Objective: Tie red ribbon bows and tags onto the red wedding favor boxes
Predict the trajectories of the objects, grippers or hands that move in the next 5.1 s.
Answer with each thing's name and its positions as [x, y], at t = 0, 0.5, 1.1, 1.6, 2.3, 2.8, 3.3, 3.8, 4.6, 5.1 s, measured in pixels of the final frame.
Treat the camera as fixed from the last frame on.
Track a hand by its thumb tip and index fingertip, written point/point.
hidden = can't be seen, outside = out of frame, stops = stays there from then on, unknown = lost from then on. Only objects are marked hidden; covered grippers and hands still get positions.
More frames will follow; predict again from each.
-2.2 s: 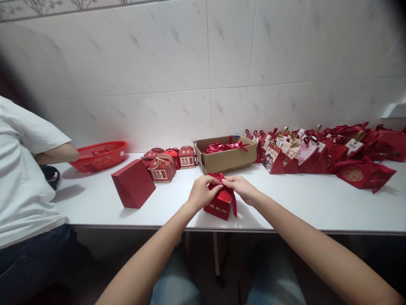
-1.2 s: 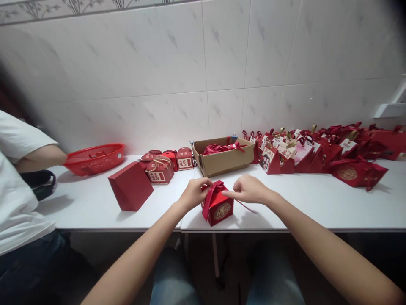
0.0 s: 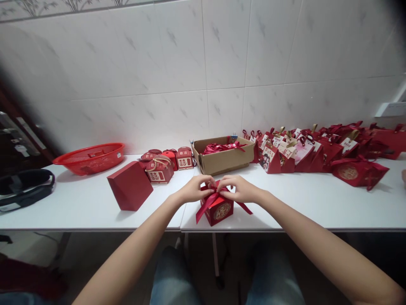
left hand: [213, 191]/[216, 189] [213, 191]/[215, 190] [214, 195]/[216, 190] [211, 188]/[215, 191] [218, 185]/[215, 187] [221, 189]/[213, 188] [223, 190]/[213, 191] [218, 189]/[207, 194] [221, 189]/[222, 190] [213, 184]/[212, 183]
right hand: [223, 192]/[218, 195] [226, 188]/[224, 188] [224, 190]/[216, 187] [227, 190]/[213, 189] [227, 193]/[214, 197] [229, 192]/[217, 199] [228, 188]/[228, 185] [231, 184]/[231, 182] [234, 196]/[236, 199] [234, 187]/[233, 181]

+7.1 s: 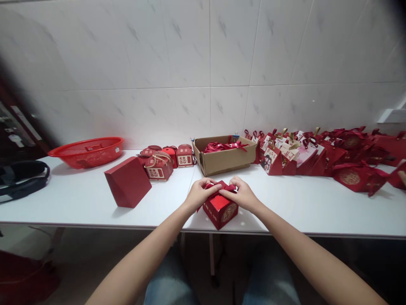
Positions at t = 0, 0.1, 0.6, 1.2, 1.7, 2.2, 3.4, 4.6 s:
red favor box with gold emblem and ribbon bow: [221, 208] [220, 208] [221, 209] [222, 207] [229, 202] [329, 179] stops
red tapered favor box with clear window: [128, 182] [128, 182] [128, 182] [128, 182] [128, 182] [128, 182] [130, 182] [224, 193]
left hand: [221, 186]/[219, 187] [221, 187]/[219, 187] [223, 192]/[216, 195] [214, 187]/[214, 184] [194, 204]/[194, 196] [194, 203]/[193, 196] [127, 177]/[117, 178] [220, 170]/[220, 173]
right hand: [221, 190]/[233, 193] [220, 192]/[232, 194] [226, 180]/[233, 190] [238, 187]/[237, 183] [226, 213]/[245, 187] [266, 206]/[273, 201] [267, 208]/[275, 202] [228, 173]/[233, 175]

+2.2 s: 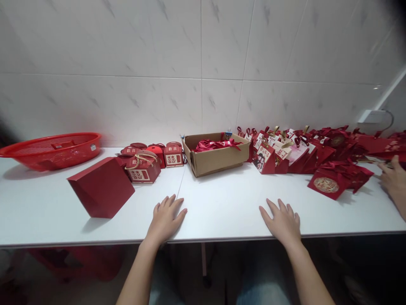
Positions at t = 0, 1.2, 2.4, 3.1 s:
red tapered favor box with clear window: [102, 188] [105, 188] [218, 197] [216, 197]
left hand: [184, 209]/[183, 201] [101, 183]/[89, 184] [214, 172]/[213, 175] [207, 172]/[207, 174]
right hand: [261, 208]/[268, 202] [263, 211]/[270, 203] [222, 175]/[227, 177] [218, 173]/[221, 182]

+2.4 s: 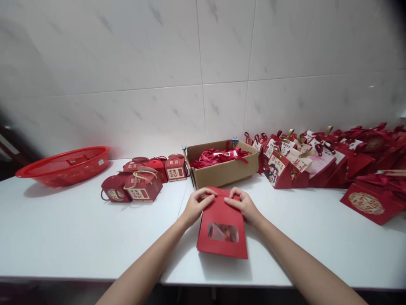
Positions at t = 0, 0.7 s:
right hand: [226, 196]/[233, 197] [222, 191]/[226, 201]

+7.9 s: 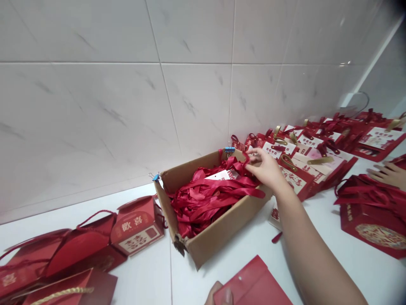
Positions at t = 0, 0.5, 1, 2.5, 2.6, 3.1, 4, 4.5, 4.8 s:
white printed tag: [275, 218] [275, 218] [275, 218] [270, 282] [267, 279] [265, 275] [265, 275] outside outside
right hand: [247, 166]/[246, 157] [303, 175]/[304, 167] [336, 258]/[324, 227] outside outside outside [357, 269]/[344, 260] unknown

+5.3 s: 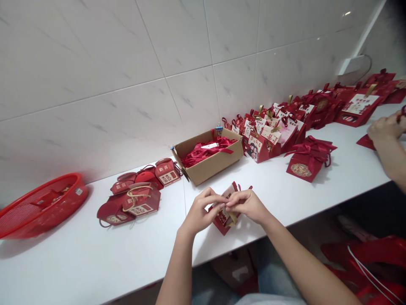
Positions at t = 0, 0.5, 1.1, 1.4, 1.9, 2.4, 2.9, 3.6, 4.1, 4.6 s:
red tapered favor box with clear window: [226, 213] [227, 214] [230, 214] [230, 216] [229, 214] [229, 215] [228, 212] [225, 212] [223, 219] [221, 224]
white printed tag: [227, 200] [228, 199] [228, 206] [227, 207] [226, 206] [227, 206] [225, 203] [223, 205] [220, 214] [219, 219]
gold strap: [232, 217] [231, 218] [233, 214] [230, 216] [226, 215] [225, 212] [222, 207] [202, 203] [200, 198] [200, 200]
left hand: [223, 205]/[229, 202] [221, 203]/[227, 208] [218, 202]/[219, 202] [218, 202]/[219, 202] [218, 203]/[219, 202] [218, 202]/[219, 201] [224, 212]/[220, 212] [197, 206]/[193, 207] [193, 198]/[175, 186] [190, 196]/[191, 191]
right hand: [227, 210]/[228, 206] [226, 211]/[224, 211] [229, 204]/[228, 203] [224, 203]/[223, 200] [224, 202]/[222, 199] [223, 199]/[229, 180] [222, 195]/[232, 196] [222, 197]/[231, 197] [221, 207]/[230, 206] [221, 212]/[229, 210]

